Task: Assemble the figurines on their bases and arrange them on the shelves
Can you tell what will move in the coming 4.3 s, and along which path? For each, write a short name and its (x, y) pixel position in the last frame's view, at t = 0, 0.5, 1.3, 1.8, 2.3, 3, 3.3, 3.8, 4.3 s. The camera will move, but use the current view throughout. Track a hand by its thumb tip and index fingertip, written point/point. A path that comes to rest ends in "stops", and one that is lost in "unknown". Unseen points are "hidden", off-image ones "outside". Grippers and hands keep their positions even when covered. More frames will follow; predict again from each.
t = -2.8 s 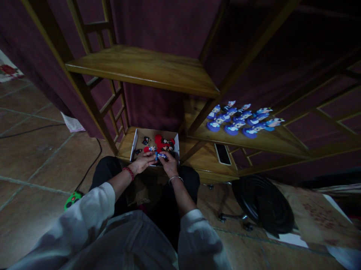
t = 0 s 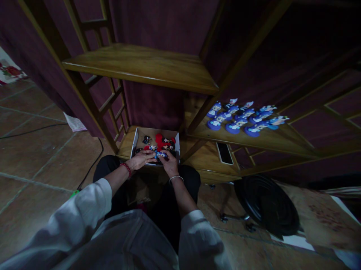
blue figurine on light blue round base: (160, 154) (161, 154) (160, 155) (162, 152) (160, 148) (160, 146) (160, 146) (159, 144) (161, 140)
left hand: (156, 155)/(155, 154) (157, 153)/(156, 154) (157, 154)/(155, 156) (159, 151)/(159, 151) (157, 148)/(156, 148) (157, 149)/(155, 147) (157, 149)/(156, 146) (154, 145)/(155, 145) (156, 143)/(159, 141)
right hand: (160, 156)/(160, 153) (160, 155)/(160, 152) (160, 156)/(159, 153) (163, 152)/(162, 148) (160, 148)/(159, 145) (159, 147)/(158, 145) (159, 146)/(158, 144) (158, 144)/(155, 141) (160, 143)/(159, 134)

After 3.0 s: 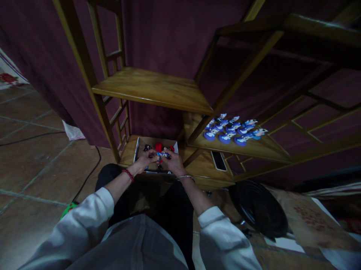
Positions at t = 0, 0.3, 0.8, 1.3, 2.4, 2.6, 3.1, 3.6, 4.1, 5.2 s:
blue figurine on light blue round base: (163, 155) (163, 155) (163, 153) (164, 150) (176, 155) (186, 160) (195, 166) (204, 167) (203, 167) (188, 175)
left hand: (161, 158)/(158, 156) (161, 158)/(159, 155) (158, 154)/(159, 154) (160, 153)/(163, 150) (174, 158)/(176, 156) (184, 164)/(185, 159) (195, 170)/(196, 163) (202, 172)/(203, 163) (204, 172)/(203, 163) (187, 179)/(188, 174)
right hand: (162, 156)/(160, 154) (162, 155)/(161, 152) (162, 153)/(159, 150) (164, 153)/(162, 144) (176, 162)/(177, 151) (182, 169)/(185, 157) (192, 173)/(195, 164) (201, 175)/(202, 165) (200, 174)/(201, 165) (187, 182)/(188, 175)

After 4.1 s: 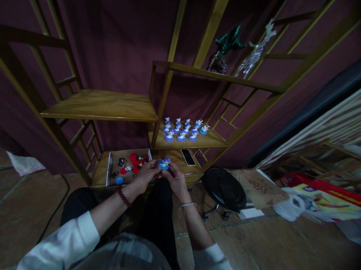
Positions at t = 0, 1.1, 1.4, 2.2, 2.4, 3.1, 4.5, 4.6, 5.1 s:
blue figurine on light blue round base: (164, 164) (157, 175) (155, 178) (154, 179) (155, 179) (159, 177) (173, 163) (174, 163) (178, 161)
left hand: (164, 167)/(164, 161) (156, 179)/(157, 174) (154, 182)/(154, 176) (153, 185)/(154, 178) (153, 184)/(154, 177) (157, 181)/(158, 174) (173, 170)/(173, 161) (174, 170)/(174, 161) (178, 167)/(178, 160)
right hand: (163, 171)/(164, 163) (156, 182)/(157, 175) (154, 185)/(155, 178) (154, 184)/(154, 180) (154, 182)/(154, 180) (159, 179)/(159, 177) (175, 165)/(173, 164) (176, 166)/(173, 164) (180, 167)/(179, 159)

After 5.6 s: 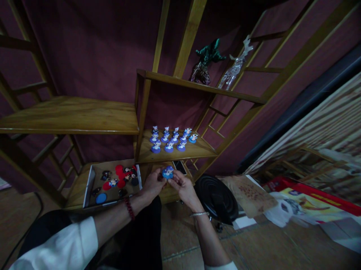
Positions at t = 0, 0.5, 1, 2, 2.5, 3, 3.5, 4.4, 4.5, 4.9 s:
blue figurine on light blue round base: (168, 173) (167, 166) (167, 164) (190, 155) (193, 152) (194, 147) stops
left hand: (166, 179)/(168, 170) (165, 173)/(166, 163) (165, 170)/(165, 162) (182, 167)/(190, 158) (188, 165)/(195, 155) (192, 163)/(198, 152) (193, 162)/(196, 157) (193, 163)/(196, 156) stops
right hand: (168, 181)/(168, 171) (167, 174)/(168, 162) (168, 171)/(168, 160) (190, 162)/(190, 155) (194, 157)/(195, 151) (195, 152)/(194, 146) stops

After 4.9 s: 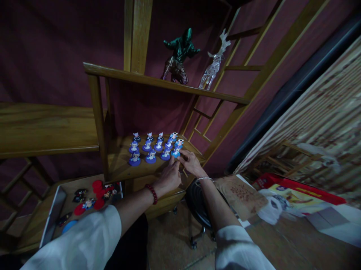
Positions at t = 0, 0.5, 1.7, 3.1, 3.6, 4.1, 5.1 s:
left hand: (178, 174)/(181, 161) (178, 173)/(179, 159) (172, 184)/(179, 166) (137, 207)/(140, 200) (112, 216)/(115, 211) (70, 230)/(79, 222) (66, 222)/(75, 215)
right hand: (178, 157)/(177, 152) (178, 157)/(177, 152) (178, 158)/(179, 151) (138, 202)/(145, 188) (111, 216)/(110, 206) (94, 219)/(91, 216) (92, 221)/(93, 213)

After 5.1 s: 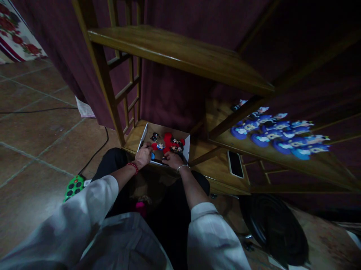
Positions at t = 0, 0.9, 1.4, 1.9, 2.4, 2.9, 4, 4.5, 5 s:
left hand: (150, 152)/(153, 151) (152, 153)/(155, 151) (153, 154)/(156, 152) (161, 149)/(162, 148) (159, 149)/(161, 149) (159, 149)/(160, 150) (160, 153)/(162, 151) stops
right hand: (163, 162)/(164, 157) (159, 148)/(160, 143) (160, 148)/(163, 139) (162, 150)/(165, 143) (161, 151)/(160, 145) (161, 151)/(159, 148) (160, 148)/(160, 147) stops

